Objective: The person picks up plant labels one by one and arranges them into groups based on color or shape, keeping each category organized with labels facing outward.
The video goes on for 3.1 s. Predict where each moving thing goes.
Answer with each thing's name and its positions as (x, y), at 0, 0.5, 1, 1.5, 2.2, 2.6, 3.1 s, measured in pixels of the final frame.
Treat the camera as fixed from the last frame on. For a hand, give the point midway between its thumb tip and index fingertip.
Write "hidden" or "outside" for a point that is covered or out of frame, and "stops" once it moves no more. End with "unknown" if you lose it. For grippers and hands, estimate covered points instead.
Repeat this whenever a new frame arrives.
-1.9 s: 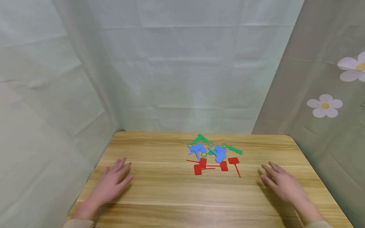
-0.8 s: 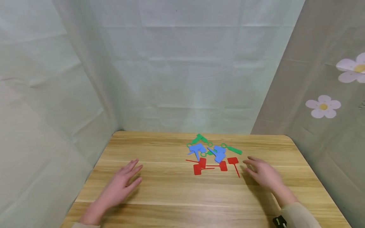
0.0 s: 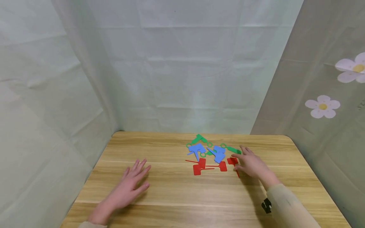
red T-shaped plant label: (233, 163) (233, 163) (232, 162) (234, 163) (238, 167) (226, 167) (194, 170)
left hand: (143, 176) (144, 175) (144, 178) (143, 178) (140, 178) (136, 178) (132, 177)
right hand: (227, 162) (226, 164) (226, 163) (228, 164) (233, 164) (223, 163) (190, 166)

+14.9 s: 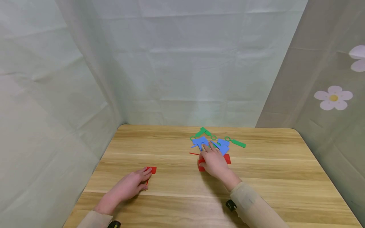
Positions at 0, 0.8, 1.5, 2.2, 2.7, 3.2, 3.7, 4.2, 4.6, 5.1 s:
red T-shaped plant label: (202, 165) (202, 166) (199, 165) (187, 168) (177, 167) (166, 172) (162, 172) stops
right hand: (195, 164) (196, 165) (194, 164) (182, 166) (172, 165) (162, 169) stops

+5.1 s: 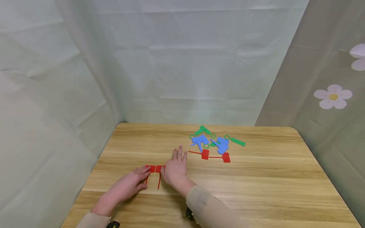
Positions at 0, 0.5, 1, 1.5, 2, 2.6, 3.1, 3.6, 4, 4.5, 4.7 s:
left hand: (143, 179) (143, 178) (148, 177) (155, 177) stops
right hand: (160, 166) (162, 163) (170, 161) (182, 160) (192, 160) (195, 159) (193, 159) (197, 159) (201, 157) (203, 156) (204, 155)

